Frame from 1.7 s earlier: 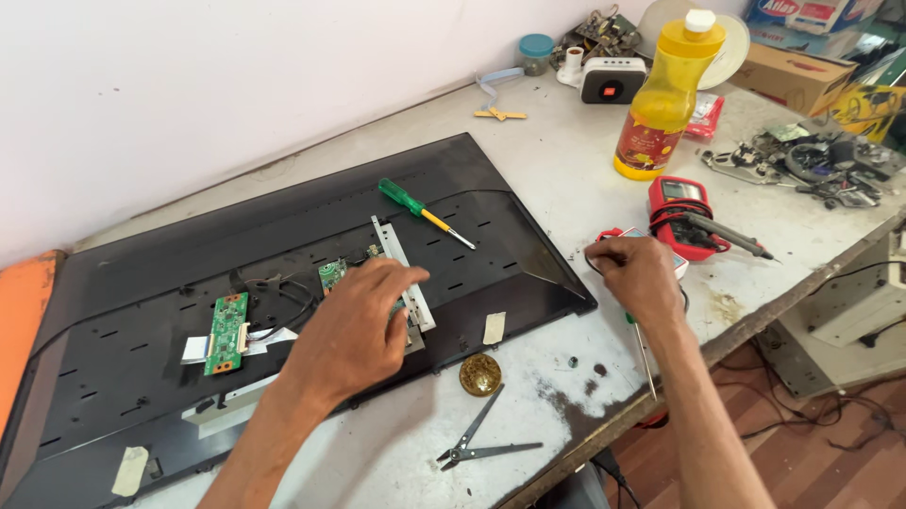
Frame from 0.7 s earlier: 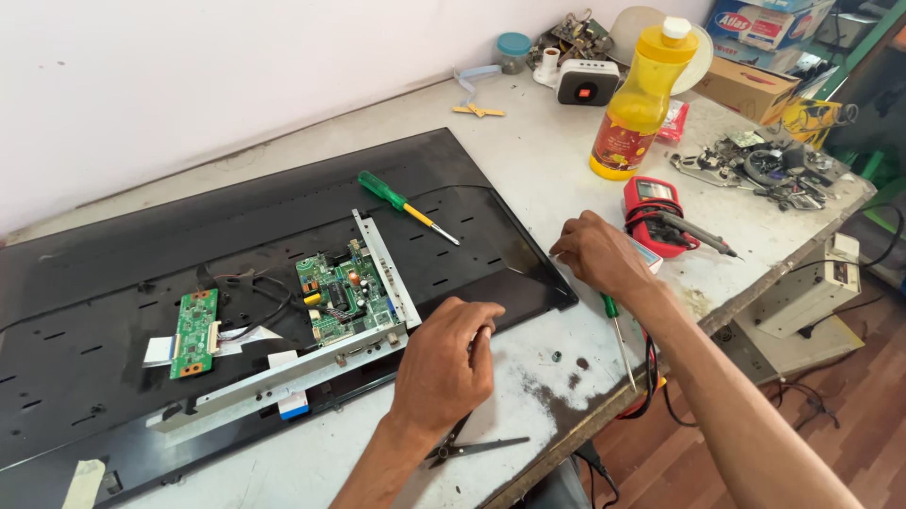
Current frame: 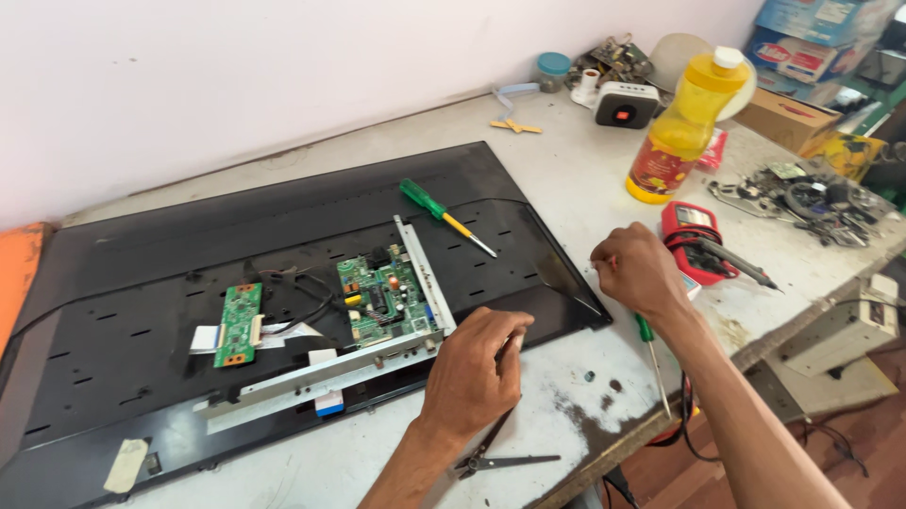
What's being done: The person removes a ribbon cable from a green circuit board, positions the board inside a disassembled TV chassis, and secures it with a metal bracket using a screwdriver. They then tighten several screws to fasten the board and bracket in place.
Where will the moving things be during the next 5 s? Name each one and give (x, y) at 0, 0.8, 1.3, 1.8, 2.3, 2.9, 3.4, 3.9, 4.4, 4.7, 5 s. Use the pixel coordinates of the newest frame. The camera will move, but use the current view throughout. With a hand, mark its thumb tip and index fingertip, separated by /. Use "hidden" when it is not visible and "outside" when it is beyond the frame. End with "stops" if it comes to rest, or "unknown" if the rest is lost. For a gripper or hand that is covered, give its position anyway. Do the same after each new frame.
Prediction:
green-handled screwdriver with yellow shaft: (442, 213) (453, 219) (503, 159) (489, 174) (477, 176) (454, 192) (441, 180) (448, 170) (412, 160) (395, 170) (387, 185)
small silver screw: hidden hidden hidden (396, 262) (380, 263) (371, 266) (368, 264) (352, 254) (342, 231) (342, 238) (340, 249)
left hand: (517, 337)/(529, 319) (354, 265)/(353, 254) (370, 263)/(375, 253) (380, 270)/(386, 261) (375, 269)/(381, 256) (368, 271)/(373, 259) (363, 270)/(368, 256) (338, 268)/(330, 239) (341, 277)/(343, 236) (340, 285)/(349, 243) (337, 289)/(351, 242)
right hand: (599, 262)/(594, 261) (465, 238)/(467, 211) (494, 173)/(491, 163) (451, 195)/(474, 150) (438, 197)/(462, 158) (409, 214)/(428, 175) (400, 203)/(421, 164) (410, 191)/(432, 151) (384, 173)/(398, 147) (373, 185)/(384, 157) (363, 203)/(372, 176)

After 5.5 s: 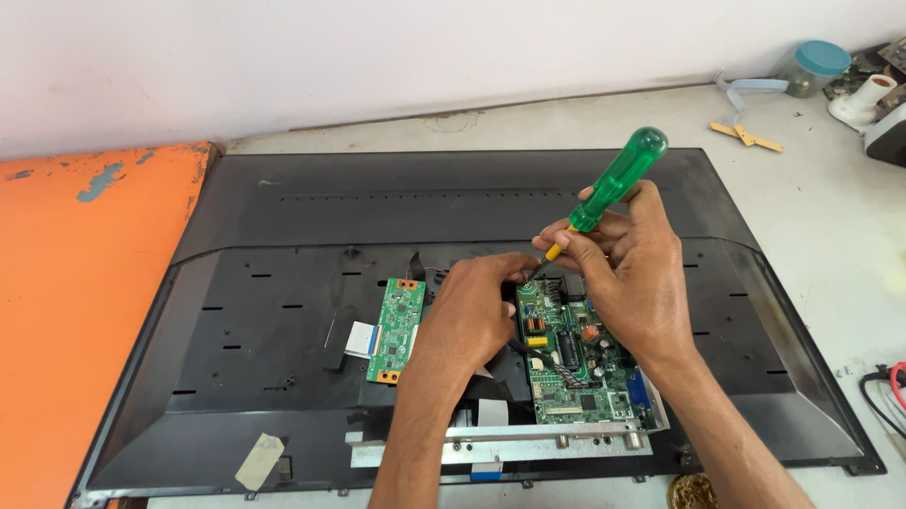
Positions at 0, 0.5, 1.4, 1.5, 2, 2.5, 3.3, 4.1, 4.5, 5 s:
green-handled screwdriver with yellow shaft: (589, 212) (553, 205) (586, 197) (576, 207) (560, 216) (584, 206) (548, 226) (562, 218) (569, 215) (571, 213)
left hand: (508, 312)/(534, 262) (520, 299)/(530, 272) (506, 297)/(515, 255) (500, 301)/(510, 253) (497, 303)/(508, 249) (506, 288)/(509, 251) (485, 298)/(499, 268) (501, 286)/(500, 276) (509, 281)/(503, 275) (523, 287)/(514, 271)
right hand: (568, 228)/(588, 199) (529, 239)/(551, 209) (546, 222)/(574, 201) (538, 228)/(565, 205) (526, 241)/(547, 217) (542, 228)/(563, 201) (515, 250)/(531, 227) (525, 242)/(542, 217) (530, 238)/(543, 207) (535, 235)/(551, 207)

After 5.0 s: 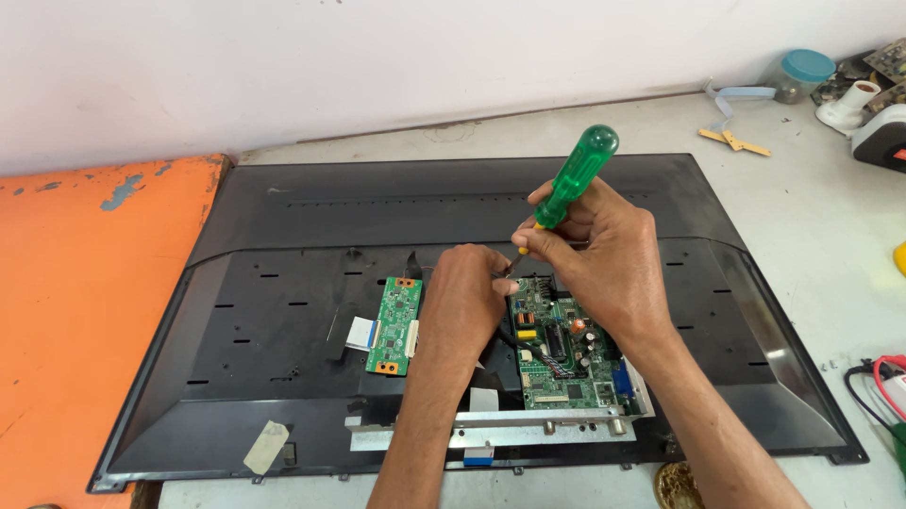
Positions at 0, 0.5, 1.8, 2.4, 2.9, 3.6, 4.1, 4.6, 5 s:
left hand: (515, 282)/(507, 268) (502, 292)/(509, 270) (507, 285)/(518, 267) (534, 264)/(525, 261) (528, 264)/(523, 261) (529, 264)/(522, 253) (527, 264)/(524, 252) (525, 266)/(525, 257) (515, 279)/(522, 266)
right hand: (521, 230)/(535, 204) (525, 232)/(539, 207) (520, 237)/(540, 213) (530, 231)/(535, 160) (527, 224)/(533, 157) (516, 227)/(532, 168) (526, 222)/(534, 159) (536, 219)/(601, 103) (555, 215)/(572, 117)

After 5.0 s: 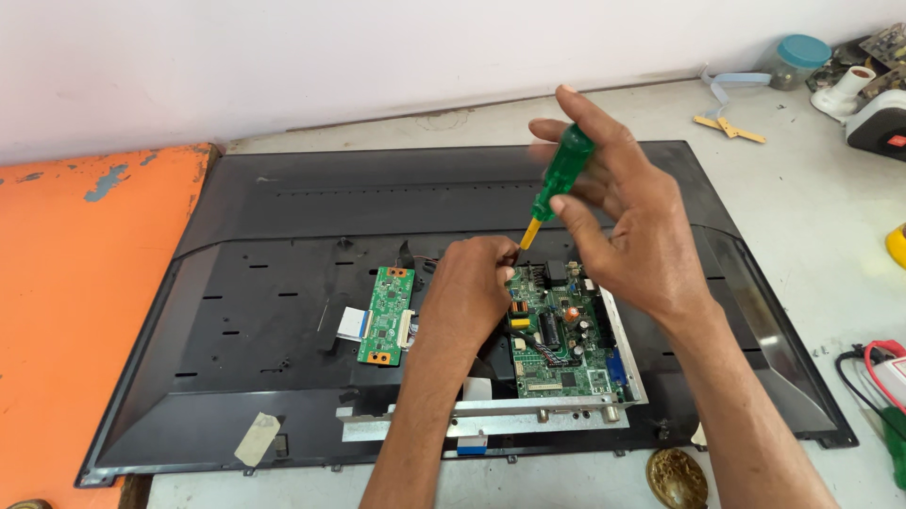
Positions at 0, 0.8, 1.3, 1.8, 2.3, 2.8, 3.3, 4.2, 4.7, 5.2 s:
green-handled screwdriver with yellow shaft: (549, 198) (547, 199) (551, 195) (545, 197) (541, 194) (551, 183) outside (845, 267) (667, 255) (763, 193)
small silver screw: hidden hidden hidden hidden hidden hidden hidden hidden (582, 244) (565, 234)
left hand: (510, 270)/(517, 257) (504, 298)/(521, 248) (503, 297)/(521, 245) (500, 297)/(518, 244) (498, 297)/(518, 247) (518, 291)/(518, 246) (494, 280)/(518, 236) (547, 268)/(558, 233) (576, 253)/(579, 235) (525, 216)/(533, 198)
right hand: (550, 204)/(568, 102) (536, 196)/(568, 99) (534, 199)/(565, 106) (532, 197)/(555, 108) (533, 198)/(550, 106) (534, 195)/(552, 104) (863, 249)/(897, 255) (780, 278)/(790, 279) (591, 242)/(592, 257) (705, 207)/(718, 128)

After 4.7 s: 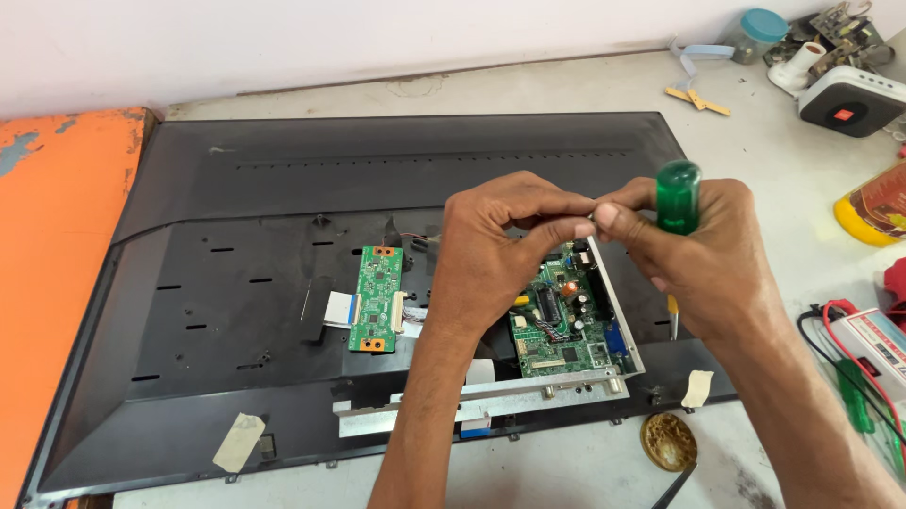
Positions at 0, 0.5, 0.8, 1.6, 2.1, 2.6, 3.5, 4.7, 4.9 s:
green-handled screwdriver with yellow shaft: (677, 226) (812, 159) (822, 168) (793, 144) (775, 147) (777, 144) (786, 126) (630, 299) (627, 300)
small silver screw: (592, 216) (571, 206) (559, 201) (557, 205) (550, 199) (552, 199) (569, 199) (517, 365) (517, 366)
left hand: (588, 225)/(592, 207) (532, 187)/(540, 168) (548, 200)/(560, 192) (543, 205)/(555, 197) (540, 207)/(550, 195) (542, 203)/(552, 193) (563, 221)/(571, 193) (535, 269)/(546, 231) (535, 268)/(545, 231)
right hand: (599, 214)/(597, 230) (746, 174)/(771, 91) (819, 132)/(802, 134) (805, 89)/(803, 93) (779, 91)/(773, 109) (777, 94)/(783, 107) (772, 102)/(810, 84) (621, 301)/(720, 212) (617, 303)/(713, 212)

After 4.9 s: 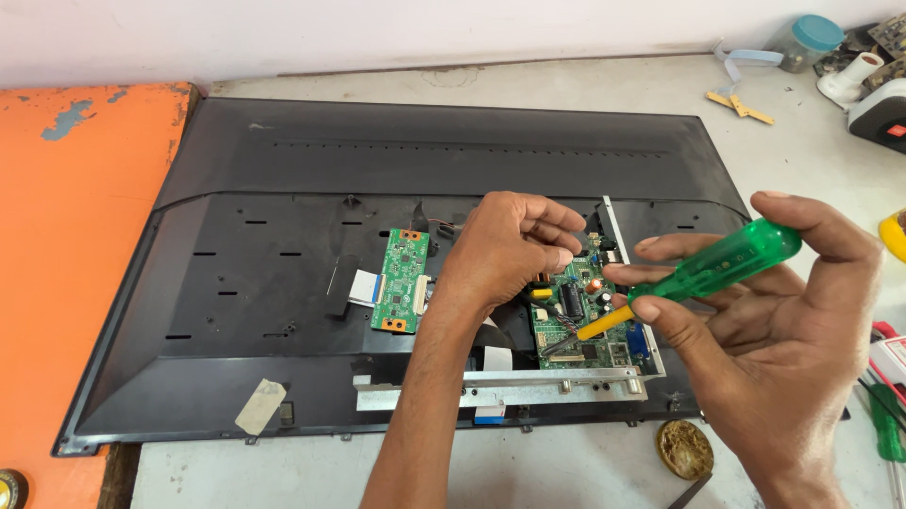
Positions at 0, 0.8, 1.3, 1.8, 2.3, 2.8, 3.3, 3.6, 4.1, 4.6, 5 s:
green-handled screwdriver with yellow shaft: (662, 293) (661, 293) (637, 303) (603, 292) (609, 287) (607, 291) (634, 308) (623, 316) (628, 303) (615, 298) (618, 308)
left hand: (564, 260)/(577, 224) (564, 263)/(578, 223) (567, 264)/(588, 229) (571, 305)/(608, 274) (568, 313)/(612, 283) (562, 300)/(600, 270) (549, 301)/(574, 242) (544, 302)/(571, 242) stops
right hand: (651, 295)/(760, 208) (655, 294)/(754, 207) (623, 308)/(725, 217) (600, 299)/(648, 194) (593, 291)/(637, 184) (584, 282)/(628, 185) (630, 302)/(743, 221) (628, 306)/(671, 212) (642, 302)/(686, 197) (617, 310)/(660, 200) (589, 314)/(654, 208)

